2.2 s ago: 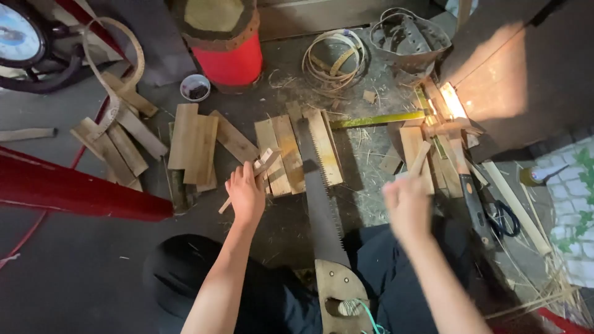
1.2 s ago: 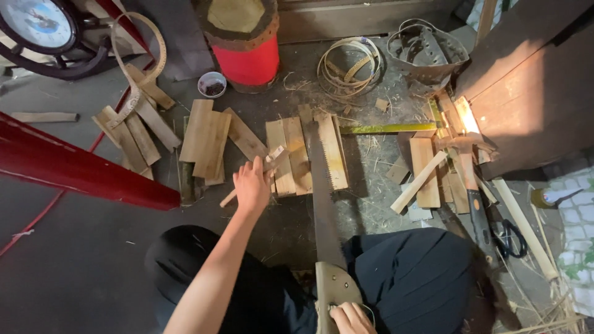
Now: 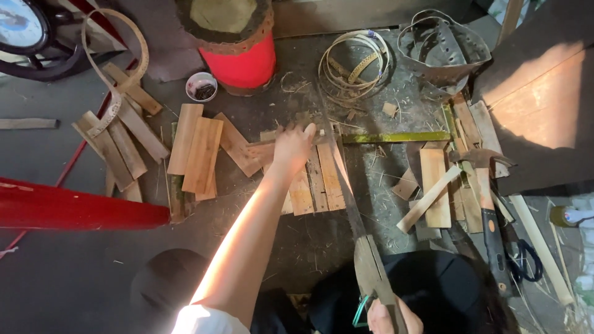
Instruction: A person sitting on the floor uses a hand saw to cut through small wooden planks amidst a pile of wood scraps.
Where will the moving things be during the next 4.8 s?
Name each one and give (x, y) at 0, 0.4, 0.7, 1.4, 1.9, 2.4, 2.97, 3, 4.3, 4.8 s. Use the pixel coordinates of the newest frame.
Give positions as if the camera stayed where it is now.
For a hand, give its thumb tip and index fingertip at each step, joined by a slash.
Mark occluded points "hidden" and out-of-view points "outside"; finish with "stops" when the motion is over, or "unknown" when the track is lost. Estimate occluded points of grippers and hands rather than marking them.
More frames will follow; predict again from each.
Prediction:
hand saw with wooden handle: (355, 218) (352, 218) (347, 207) (347, 216) (342, 197) (339, 190) (341, 209) (344, 219) (341, 217) (370, 208)
right hand: (375, 296)/(372, 297) (377, 296)/(369, 319) (365, 283)/(357, 297) (364, 299)/(355, 307) (356, 276)/(351, 292) (350, 261)/(344, 276) (353, 290)/(347, 289) (356, 303)/(351, 297) (343, 293)/(348, 312) (378, 302)/(374, 313)

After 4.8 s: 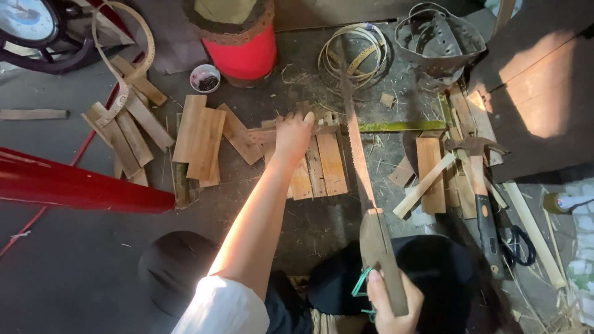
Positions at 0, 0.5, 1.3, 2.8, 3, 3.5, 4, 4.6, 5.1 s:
hand saw with wooden handle: (367, 190) (347, 194) (343, 183) (333, 171) (345, 180) (344, 196) (340, 193) (342, 202) (336, 198)
left hand: (298, 129)/(305, 127) (296, 129)/(305, 123) (299, 128)/(307, 123) (299, 129)/(310, 113) (295, 130)/(306, 123) (296, 131)/(309, 118) (293, 130)/(311, 111) (298, 129)/(307, 121) (301, 129)/(309, 115)
right hand: (373, 275)/(370, 286) (359, 266)/(362, 287) (351, 254)/(350, 269) (343, 234)/(343, 253) (353, 250)/(353, 267) (357, 268)/(362, 291) (351, 265)/(353, 284) (353, 273)/(355, 294) (344, 271)/(345, 286)

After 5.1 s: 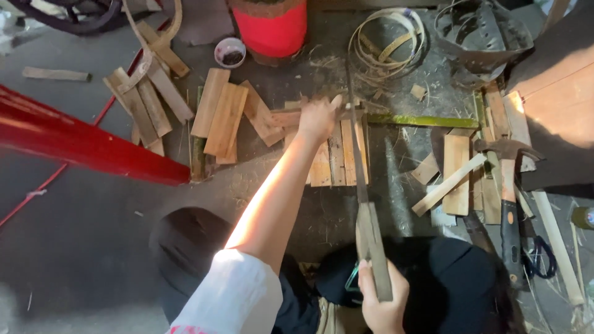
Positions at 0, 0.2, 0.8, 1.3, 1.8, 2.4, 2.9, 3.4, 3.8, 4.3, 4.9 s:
hand saw with wooden handle: (361, 187) (363, 162) (361, 162) (366, 199) (358, 157) (358, 158) (357, 151) (412, 205) (377, 198) (375, 198) (370, 186)
right hand: (363, 263)/(362, 278) (365, 228)/(368, 246) (363, 229)/(363, 246) (370, 280)/(375, 304) (355, 214)/(353, 234) (353, 216)/(355, 236) (352, 205)/(352, 225) (413, 302)/(407, 307) (386, 279)/(382, 291) (384, 284)/(386, 303) (378, 262)/(379, 281)

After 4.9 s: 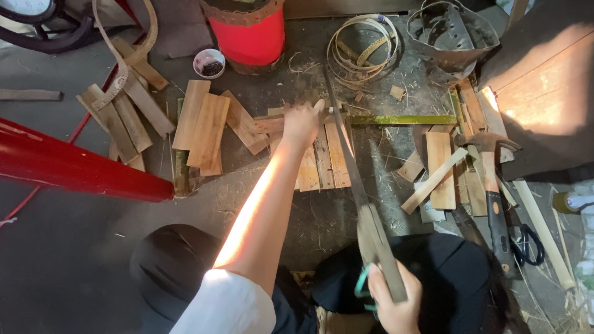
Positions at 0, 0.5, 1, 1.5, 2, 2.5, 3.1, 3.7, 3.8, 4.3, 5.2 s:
hand saw with wooden handle: (358, 190) (351, 170) (345, 161) (345, 165) (353, 175) (395, 223) (372, 135) (369, 153) (387, 151) (379, 200) (358, 203)
small notched wooden plank: (298, 121) (297, 120) (295, 121) (293, 122) (295, 120) (294, 121) (263, 168) (270, 182) (273, 182) (288, 149) (297, 130)
left hand: (307, 117)/(319, 106) (305, 117)/(317, 107) (306, 119)/(318, 101) (310, 121)/(313, 108) (307, 118)/(317, 112) (317, 118)/(316, 117) (281, 171)/(273, 154) (283, 183)/(279, 163) (286, 184)/(277, 164) (306, 149)/(310, 132) (310, 126)/(318, 118)
right hand: (372, 267)/(375, 286) (359, 240)/(362, 262) (341, 222)/(344, 236) (342, 225)/(346, 238) (361, 244)/(365, 264) (375, 279)/(373, 292) (352, 173)/(357, 181) (355, 186)/(358, 191) (360, 190)/(364, 195) (377, 271)/(374, 279) (368, 277)/(365, 290)

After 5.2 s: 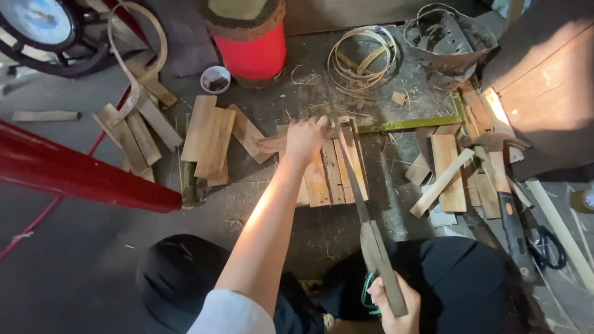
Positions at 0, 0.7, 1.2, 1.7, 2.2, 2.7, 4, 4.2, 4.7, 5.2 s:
hand saw with wooden handle: (362, 207) (366, 206) (361, 206) (361, 199) (359, 206) (360, 210) (349, 179) (351, 178) (351, 175) (354, 191)
right hand: (375, 282)/(373, 297) (382, 281)/(382, 305) (372, 278)/(369, 289) (377, 271)/(380, 300) (370, 280)/(373, 310) (372, 286)/(365, 299) (354, 240)/(356, 256) (356, 240)/(359, 257) (357, 238)/(359, 256) (364, 263)/(366, 291)

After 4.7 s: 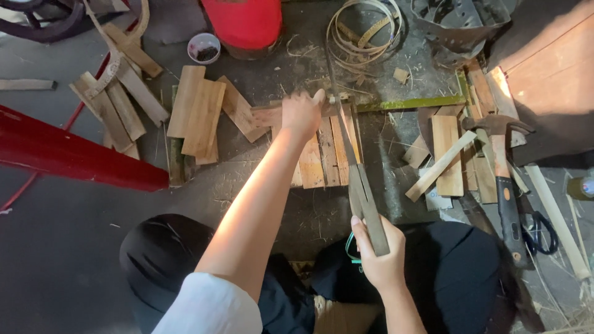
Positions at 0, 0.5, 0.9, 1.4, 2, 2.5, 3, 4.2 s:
hand saw with wooden handle: (351, 155) (353, 171) (349, 153) (358, 185) (357, 183) (355, 183) (352, 170) (355, 171)
right hand: (355, 220)/(355, 239) (361, 247)/(362, 275) (353, 218)/(354, 244) (366, 261)/(368, 289) (365, 260)/(367, 288) (363, 260)/(365, 289) (361, 244)/(363, 271) (364, 249)/(365, 274)

